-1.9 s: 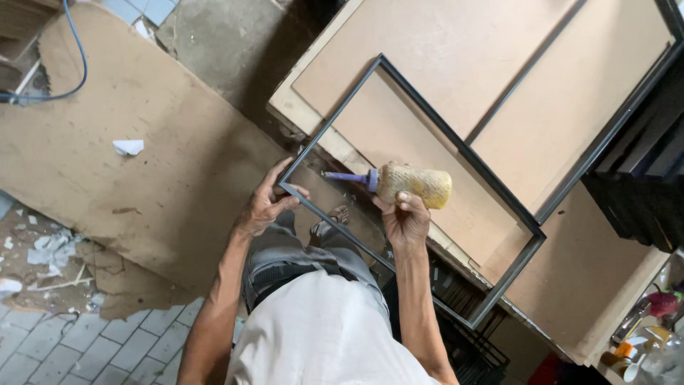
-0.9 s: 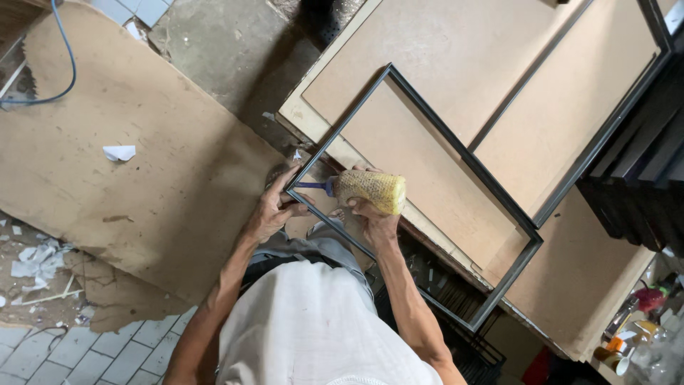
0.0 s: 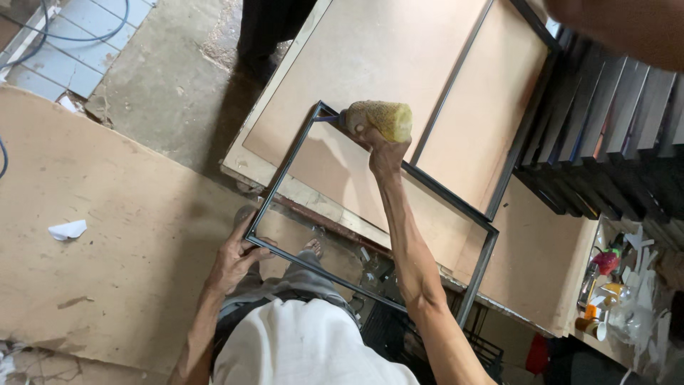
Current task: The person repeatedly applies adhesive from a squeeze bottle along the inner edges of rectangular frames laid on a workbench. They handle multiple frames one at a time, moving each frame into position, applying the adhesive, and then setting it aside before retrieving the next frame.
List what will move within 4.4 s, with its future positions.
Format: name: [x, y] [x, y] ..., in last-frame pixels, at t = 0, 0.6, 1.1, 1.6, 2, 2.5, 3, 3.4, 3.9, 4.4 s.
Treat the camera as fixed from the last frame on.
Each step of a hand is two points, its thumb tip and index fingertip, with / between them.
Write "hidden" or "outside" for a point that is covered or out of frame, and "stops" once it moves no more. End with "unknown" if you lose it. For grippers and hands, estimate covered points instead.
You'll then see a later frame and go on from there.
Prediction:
yellow glue bottle with purple nozzle: [376, 121] [386, 173] [471, 233] [519, 256] [475, 294] [481, 349] [385, 249] [267, 179] [419, 282] [490, 303]
black rectangular frame: [376, 222] [374, 224] [351, 217] [341, 207] [340, 210] [347, 211] [356, 213] [364, 212] [364, 209] [346, 162]
left hand: [269, 249]/[257, 210] [260, 253]/[256, 233] [231, 242]/[229, 234] [223, 235]/[219, 231] [225, 242]/[216, 237] [221, 240]/[214, 235] [245, 239]/[240, 228] [233, 229]/[247, 226] [224, 225]/[238, 220] [222, 176]/[213, 169]
right hand: [366, 129]/[375, 109] [366, 175]/[392, 152] [450, 227]/[479, 218] [503, 248]/[530, 245] [462, 290]/[486, 276] [466, 350]/[484, 331] [378, 273]/[377, 243] [256, 204]/[268, 168] [404, 297]/[416, 272] [484, 309]/[489, 305]

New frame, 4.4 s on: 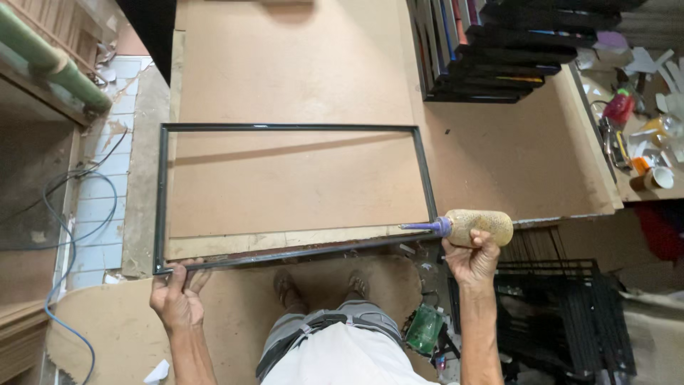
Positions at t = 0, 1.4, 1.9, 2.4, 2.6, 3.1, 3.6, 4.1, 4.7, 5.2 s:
yellow glue bottle with purple nozzle: [476, 228] outside outside outside [571, 317] [423, 229] [286, 223] [256, 243] [257, 206] [251, 141]
black rectangular frame: [294, 190] hidden hidden [302, 109] stops
black rectangular frame: hidden hidden [539, 341] [488, 292] [426, 267] [324, 211] [316, 218] [296, 226] [305, 224] [309, 226]
left hand: [181, 267]/[173, 266] [533, 307]/[553, 302] [532, 313]/[527, 306] [407, 253]/[398, 247] [289, 267]/[289, 282] [214, 279]/[206, 274] [249, 295]/[214, 284] [245, 299]/[215, 287] [255, 308]/[223, 297] [254, 311]/[224, 298]
right hand: [474, 236]/[476, 229] outside outside outside/[628, 380] [586, 334]/[554, 295] [421, 238]/[409, 214] [286, 239]/[274, 216] [258, 259]/[247, 231] [256, 224]/[250, 192] [246, 153]/[247, 131]

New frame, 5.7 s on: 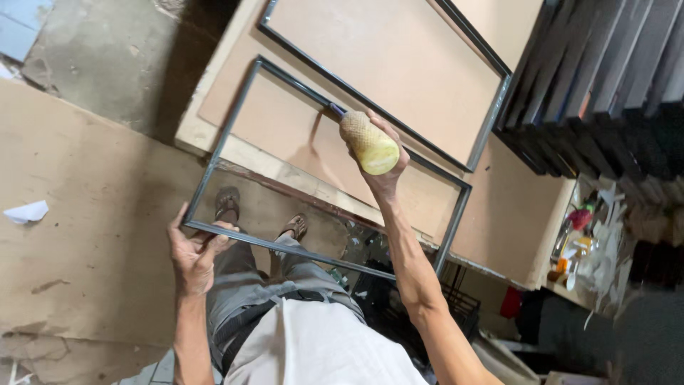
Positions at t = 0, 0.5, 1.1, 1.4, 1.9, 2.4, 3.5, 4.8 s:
yellow glue bottle with purple nozzle: [369, 142] [487, 210] [463, 260] [445, 321] [422, 255] [221, 149] [466, 274] outside
black rectangular frame: [333, 185] [321, 181] [326, 176] [328, 176] [318, 177] [336, 179] [332, 180] hidden
left hand: [224, 236]/[189, 206] [195, 227]/[155, 199] [195, 222]/[145, 194] [185, 229]/[140, 203] [211, 218]/[157, 192] [165, 209]/[190, 183] [167, 177]/[179, 183] [403, 299]/[406, 295]
right hand: [346, 145]/[374, 117] [467, 203]/[493, 197] [452, 254]/[475, 242] [435, 313]/[457, 301] [411, 268]/[415, 252] [211, 174]/[228, 134] [459, 279]/[459, 269] outside/[400, 376]

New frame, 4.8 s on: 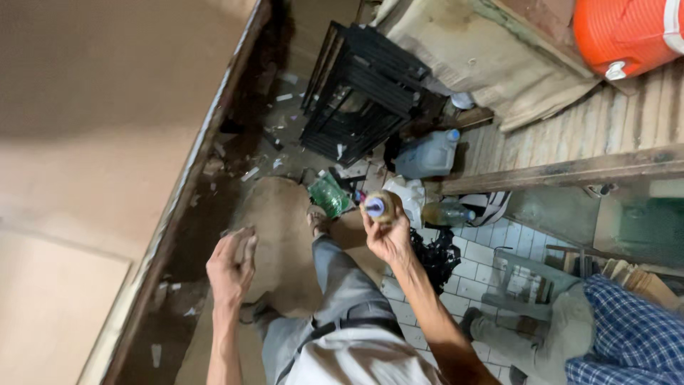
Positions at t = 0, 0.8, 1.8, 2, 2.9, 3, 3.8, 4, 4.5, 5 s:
yellow glue bottle with purple nozzle: [382, 207] [485, 252] [299, 126] [202, 169] outside outside outside outside outside outside
black rectangular frame: hidden [367, 120] [163, 274] [69, 328] outside outside outside outside outside outside
left hand: [251, 239]/[248, 231] [348, 106]/[345, 97] outside outside outside outside outside outside outside outside
right hand: [398, 201]/[371, 197] [500, 256]/[478, 245] [319, 128]/[286, 115] [220, 169]/[184, 157] outside outside outside outside outside outside

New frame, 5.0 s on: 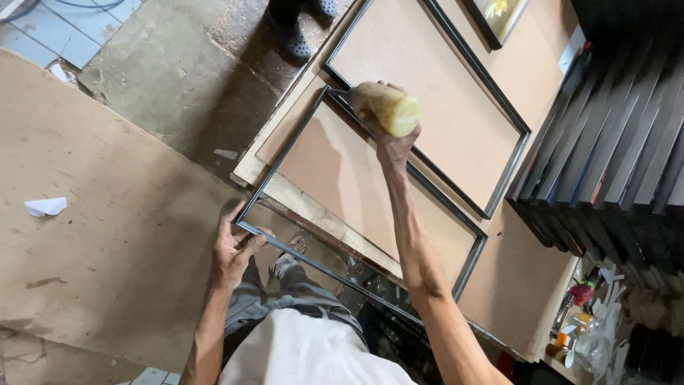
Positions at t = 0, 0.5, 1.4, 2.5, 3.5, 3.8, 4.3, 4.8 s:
yellow glue bottle with purple nozzle: [384, 108] [410, 174] [496, 259] [441, 312] [387, 254] [452, 301] [483, 300] [461, 345]
black rectangular frame: [369, 216] [375, 218] [366, 216] [376, 219] [391, 217] [390, 219] [393, 202] [424, 135]
left hand: [262, 237]/[243, 204] [250, 234]/[231, 204] [204, 216]/[192, 206] [220, 224]/[206, 217] [221, 193]/[249, 199] [225, 184]/[240, 186] [230, 149]/[234, 151] [302, 58]/[296, 66]
right hand: [363, 114]/[388, 88] [388, 174]/[417, 150] [483, 249]/[509, 248] [428, 325]/[443, 302] [381, 260]/[385, 246] [448, 303]/[449, 299] [483, 304]/[482, 288] [466, 356]/[463, 332]

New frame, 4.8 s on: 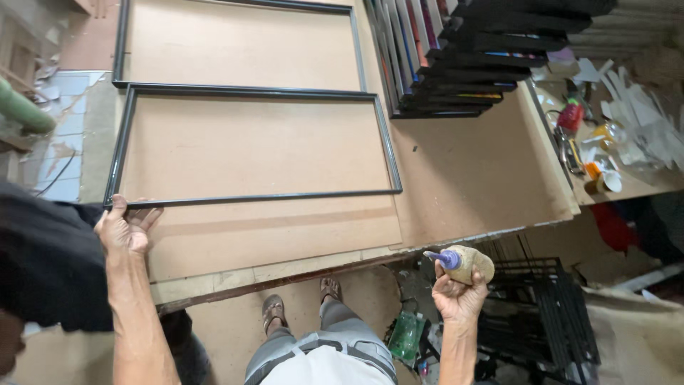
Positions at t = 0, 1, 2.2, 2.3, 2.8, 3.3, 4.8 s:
yellow glue bottle with purple nozzle: [467, 264] [509, 374] outside outside outside outside [413, 243]
black rectangular frame: [254, 147] [276, 130] stops
black rectangular frame: hidden hidden hidden [527, 329] [512, 337] [483, 326] [310, 253]
left hand: [118, 185]/[125, 192] [390, 291]/[388, 282] [515, 323]/[533, 317] [516, 322]/[545, 317] [505, 322]/[500, 317] [453, 305]/[439, 295] [213, 358]/[193, 339]
right hand: [475, 271]/[461, 251] outside/[502, 357] outside outside outside outside [417, 250]/[401, 235]

